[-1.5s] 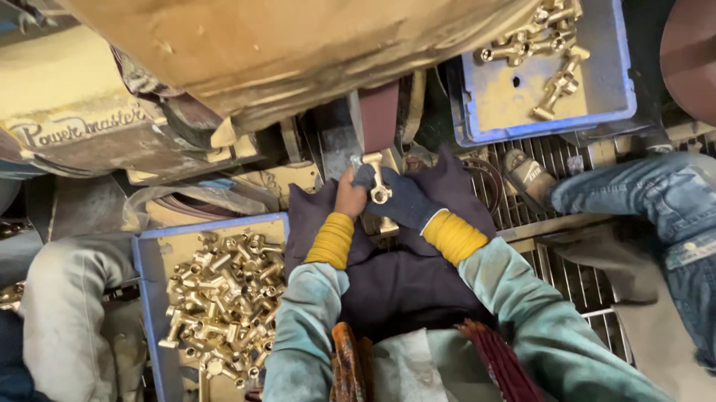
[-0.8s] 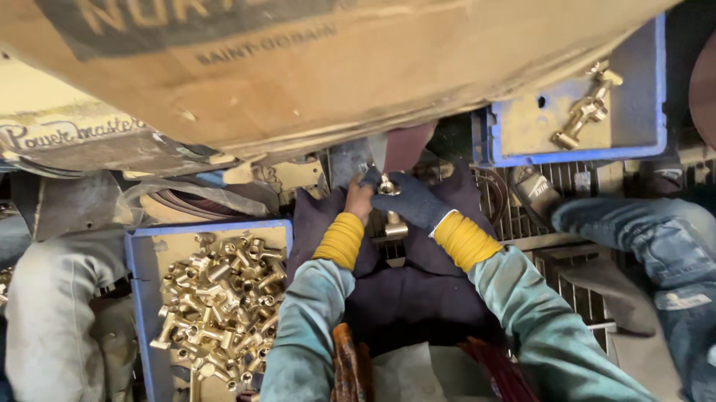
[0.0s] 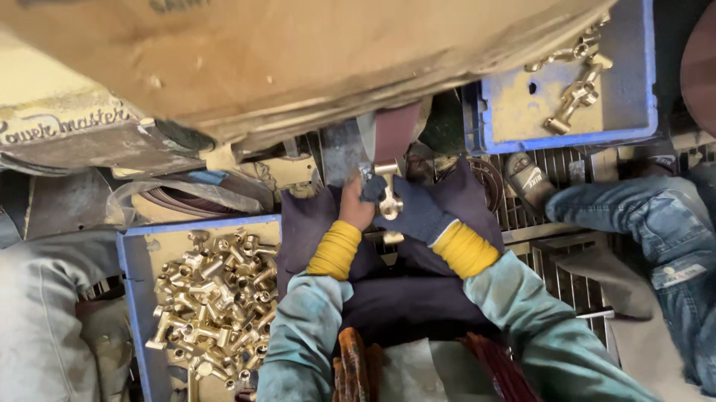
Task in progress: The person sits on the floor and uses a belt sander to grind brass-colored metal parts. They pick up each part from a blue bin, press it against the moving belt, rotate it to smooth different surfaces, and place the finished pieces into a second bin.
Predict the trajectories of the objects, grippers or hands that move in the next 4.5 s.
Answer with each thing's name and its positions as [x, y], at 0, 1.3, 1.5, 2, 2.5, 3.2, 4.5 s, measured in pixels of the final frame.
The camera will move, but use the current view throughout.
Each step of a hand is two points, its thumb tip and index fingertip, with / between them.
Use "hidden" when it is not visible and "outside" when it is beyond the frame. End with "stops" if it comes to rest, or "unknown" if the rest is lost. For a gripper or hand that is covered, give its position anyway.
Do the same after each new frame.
brass tap body fitting: [390, 204] [417, 282] [407, 255] [391, 198] [387, 177] [397, 203] [442, 267]
left hand: [376, 185]/[376, 176] [405, 257]/[405, 235] [407, 243]/[398, 220] [376, 176]/[378, 172] [368, 173]/[368, 163] [375, 187]/[376, 173] [388, 257]/[393, 226]
right hand: [375, 222]/[379, 183] [436, 305]/[420, 255] [396, 275]/[393, 242] [377, 216]/[381, 186] [375, 179]/[369, 181] [380, 212]/[375, 192] [437, 300]/[432, 271]

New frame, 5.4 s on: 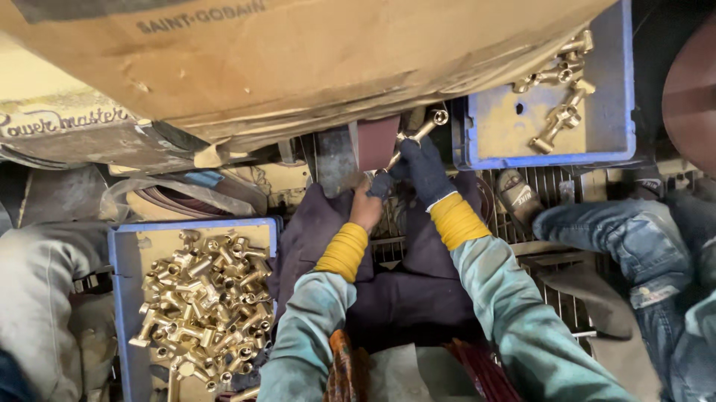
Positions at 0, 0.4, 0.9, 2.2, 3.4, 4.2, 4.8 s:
brass tap body fitting: [406, 143] [411, 151] [409, 166] [407, 157] [408, 168] [426, 287] [421, 173]
left hand: [383, 180]/[386, 179] [378, 175]/[380, 177] [376, 174]/[377, 182] [377, 188]/[378, 174] [374, 175]/[378, 177] [393, 272]/[402, 245] [381, 205]/[383, 182]
right hand: [403, 142]/[400, 144] [411, 150]/[407, 145] [409, 162]/[394, 166] [406, 163]/[404, 148] [408, 165]/[398, 166] [427, 308]/[408, 282] [418, 185]/[419, 162]

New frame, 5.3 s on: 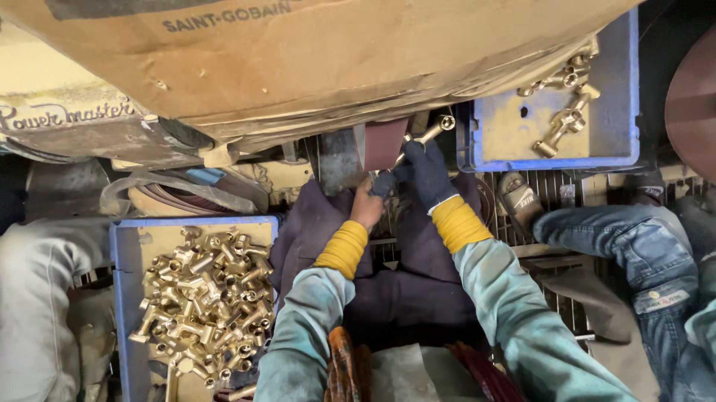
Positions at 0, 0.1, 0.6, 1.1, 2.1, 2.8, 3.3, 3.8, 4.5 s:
brass tap body fitting: [412, 145] [411, 147] [417, 166] [425, 214] [431, 190] [416, 150] [418, 168] [422, 219] [300, 252]
left hand: [386, 185]/[389, 175] [386, 182]/[389, 176] [381, 176]/[383, 182] [383, 224]/[381, 201] [390, 217]/[387, 189] [386, 179]/[388, 179] [380, 179]/[381, 172] [380, 232]/[380, 209] [260, 276]/[272, 267]
right hand: [411, 145]/[408, 144] [408, 143]/[405, 145] [408, 165]/[400, 167] [428, 217]/[412, 210] [423, 199]/[426, 175] [406, 149]/[405, 143] [416, 168]/[411, 162] [404, 246]/[400, 229] [455, 182]/[467, 153]

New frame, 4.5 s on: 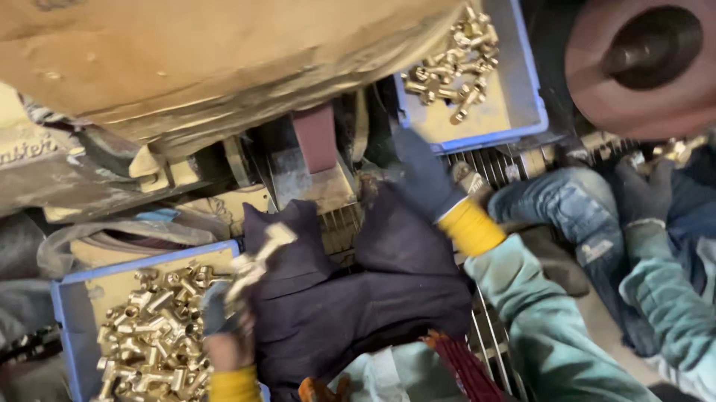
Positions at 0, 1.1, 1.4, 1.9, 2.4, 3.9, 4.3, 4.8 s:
brass tap body fitting: hidden [467, 102] [404, 215] [348, 223] [340, 212] [341, 209] [341, 218] [335, 201]
left hand: [213, 300]/[226, 289] [205, 313]/[231, 289] [311, 261]/[313, 240] [334, 212]/[332, 194] [322, 198]/[321, 182] [322, 201]/[324, 181] [323, 205]/[325, 191] [319, 193]/[313, 184]
right hand: [391, 169]/[394, 139] [461, 101]/[476, 80] [391, 231]/[391, 206] [336, 244]/[337, 212] [325, 227]/[328, 204] [324, 224]/[329, 206] [328, 235]/[326, 205] [320, 213]/[322, 199]

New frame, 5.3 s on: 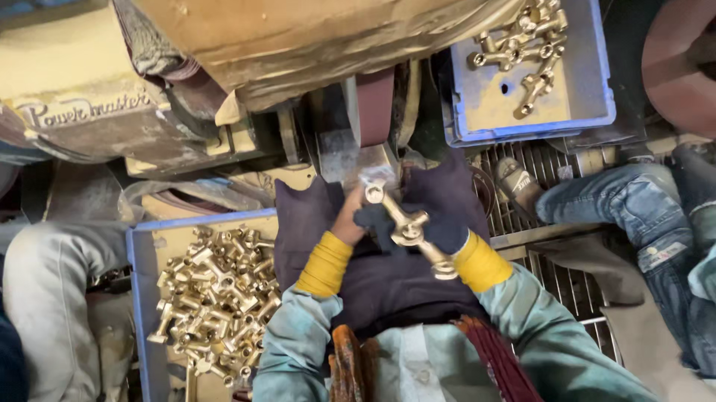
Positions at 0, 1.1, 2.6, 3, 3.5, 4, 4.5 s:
brass tap body fitting: [409, 231] [387, 182] [390, 174] [414, 189] [400, 216] [385, 186] [389, 186]
left hand: [382, 206]/[381, 180] [366, 180]/[366, 166] [376, 161]/[378, 157] [356, 184]/[362, 173] [401, 230]/[384, 206] [373, 168]/[374, 156] [372, 177]/[379, 163]
right hand: [406, 232]/[385, 213] [376, 188]/[380, 171] [382, 183]/[380, 160] [398, 207]/[407, 173] [416, 245]/[431, 197] [372, 202]/[378, 173] [377, 196]/[373, 169]

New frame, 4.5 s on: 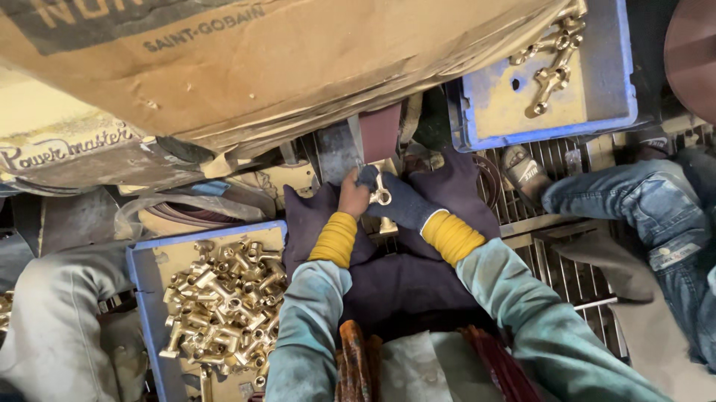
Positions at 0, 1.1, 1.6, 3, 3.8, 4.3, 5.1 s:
brass tap body fitting: [383, 197] [379, 202] [384, 200] [378, 182] [407, 274] [385, 222] [375, 178]
left hand: [365, 185]/[371, 170] [367, 184]/[367, 179] [366, 185]/[368, 171] [360, 182]/[357, 173] [383, 250]/[386, 234] [366, 206]/[366, 187] [360, 173]/[358, 162]
right hand: [370, 211]/[364, 182] [367, 218]/[377, 191] [372, 217]/[376, 194] [365, 188]/[362, 190] [404, 293]/[392, 249] [374, 245]/[376, 205] [364, 186]/[359, 175]

